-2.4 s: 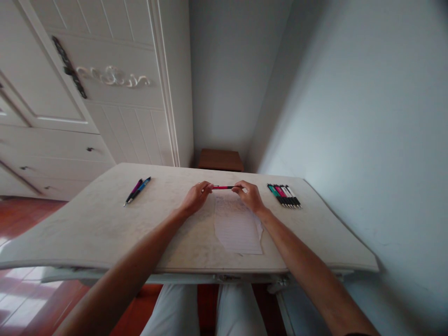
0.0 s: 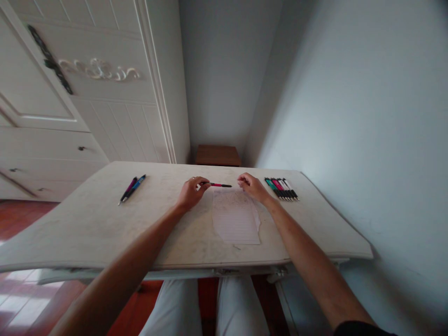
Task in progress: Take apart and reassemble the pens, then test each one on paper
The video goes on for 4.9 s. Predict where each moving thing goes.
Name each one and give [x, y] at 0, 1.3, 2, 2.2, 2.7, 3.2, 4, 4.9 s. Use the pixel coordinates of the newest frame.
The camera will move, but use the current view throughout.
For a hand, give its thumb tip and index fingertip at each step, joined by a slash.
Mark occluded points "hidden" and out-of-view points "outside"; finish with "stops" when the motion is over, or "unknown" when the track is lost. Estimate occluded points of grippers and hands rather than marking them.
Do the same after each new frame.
left hand: [210, 184]/[210, 184] [208, 181]/[209, 182] [209, 181]/[209, 182] [210, 184]/[210, 184] [211, 189]/[211, 187] [213, 188]/[212, 186] [213, 189]/[212, 186] [207, 178]/[203, 194]
right hand: [239, 182]/[238, 183] [236, 183]/[235, 182] [233, 186]/[233, 184] [233, 185]/[233, 185] [235, 179]/[237, 188] [241, 174]/[239, 192] [236, 180]/[239, 190] [230, 187]/[229, 189]

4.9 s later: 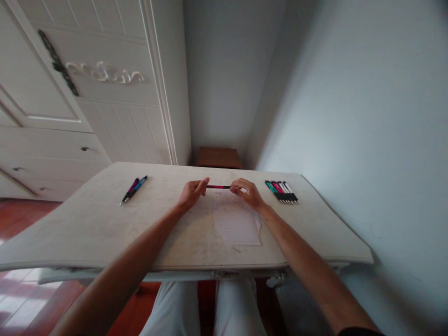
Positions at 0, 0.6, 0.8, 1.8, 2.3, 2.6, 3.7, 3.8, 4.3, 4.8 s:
pink pen with black grip: [219, 187] [206, 185] [194, 187] [187, 194] [191, 193] [196, 191] [228, 186] [240, 183] [238, 189] [238, 189]
torn lined paper: [237, 218] [237, 218] [237, 218] [237, 218] [237, 218] [237, 218] [237, 218] [236, 217] [233, 210] [233, 210]
left hand: [208, 179]/[203, 196] [196, 169]/[196, 179] [192, 166]/[189, 180] [188, 176]/[186, 178] [186, 175]/[186, 174] [188, 173]/[193, 173] [220, 190]/[222, 187] [222, 196]/[224, 191] [214, 199]/[216, 194] [214, 197]/[217, 194]
right hand: [231, 188]/[230, 191] [242, 175]/[233, 188] [242, 174]/[233, 188] [239, 177]/[232, 190] [240, 175]/[234, 189] [240, 175]/[234, 190] [226, 195]/[228, 195] [231, 189]/[233, 189] [229, 195]/[230, 196] [230, 196]/[230, 198]

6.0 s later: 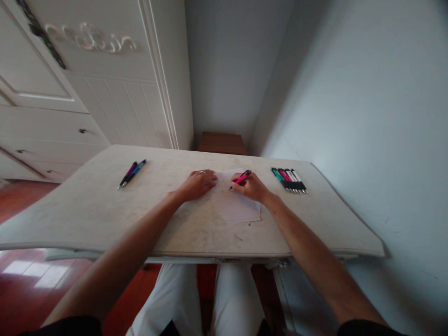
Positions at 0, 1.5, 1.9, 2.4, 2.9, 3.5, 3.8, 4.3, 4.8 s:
torn lined paper: [237, 198] [234, 198] [228, 199] [226, 201] stops
right hand: [232, 185]/[232, 188] [234, 179]/[234, 180] [230, 180]/[230, 181] [229, 184]/[228, 182] [229, 184]/[229, 184] [227, 188]/[226, 189] [230, 189]/[230, 191] [228, 187]/[227, 186] [233, 174]/[238, 184]

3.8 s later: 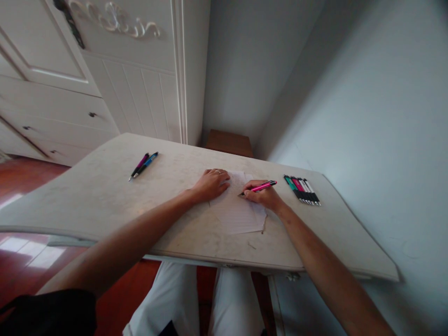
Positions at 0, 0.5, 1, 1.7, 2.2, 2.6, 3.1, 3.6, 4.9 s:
pink pen with black grip: [258, 188] [255, 187] [261, 178] [263, 171] [260, 171] [251, 177] [254, 175] [261, 174] [322, 186]
left hand: [228, 184]/[229, 180] [229, 184]/[229, 180] [227, 183]/[228, 180] [226, 182]/[228, 182] [218, 172]/[224, 171] [219, 173]/[224, 173] [219, 174]/[224, 175] stops
right hand: [244, 193]/[243, 194] [242, 190]/[240, 189] [250, 177]/[252, 188] [256, 173]/[270, 157] [257, 173]/[267, 156] [249, 181]/[257, 161] [251, 178]/[260, 158] [256, 172]/[262, 162] [323, 184]/[321, 184]

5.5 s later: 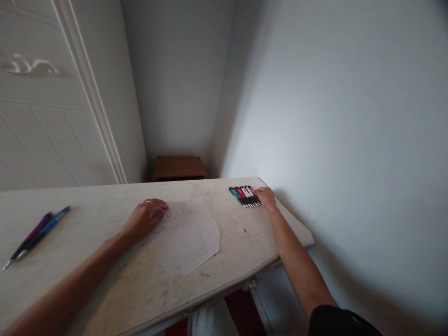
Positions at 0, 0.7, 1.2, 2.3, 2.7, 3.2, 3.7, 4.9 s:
blue pen with black grip: [48, 229] [48, 229] [48, 229] [48, 229] [71, 220] [99, 210] [125, 201] [176, 203]
left hand: [165, 210]/[168, 211] [165, 211]/[168, 211] [165, 210]/[168, 210] [162, 211]/[169, 210] [88, 206]/[88, 199] [80, 211]/[86, 206] [111, 189]/[107, 187] [156, 204]/[155, 203]
right hand: [254, 191]/[254, 193] [255, 191]/[253, 191] [254, 190]/[253, 192] [246, 186]/[246, 190] [233, 192]/[234, 195] [231, 194]/[231, 199] [228, 197]/[228, 201] [193, 193]/[197, 208]

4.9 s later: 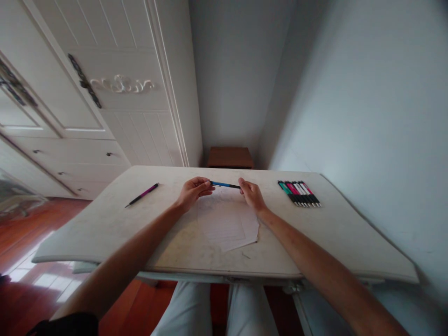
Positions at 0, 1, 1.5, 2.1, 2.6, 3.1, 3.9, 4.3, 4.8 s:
left hand: [210, 183]/[209, 183] [211, 183]/[207, 194] [210, 182]/[204, 194] [218, 191]/[215, 191] [214, 190]/[213, 196] [216, 188]/[209, 200] [219, 189]/[215, 188] [216, 188]/[214, 195] [218, 188]/[217, 188]

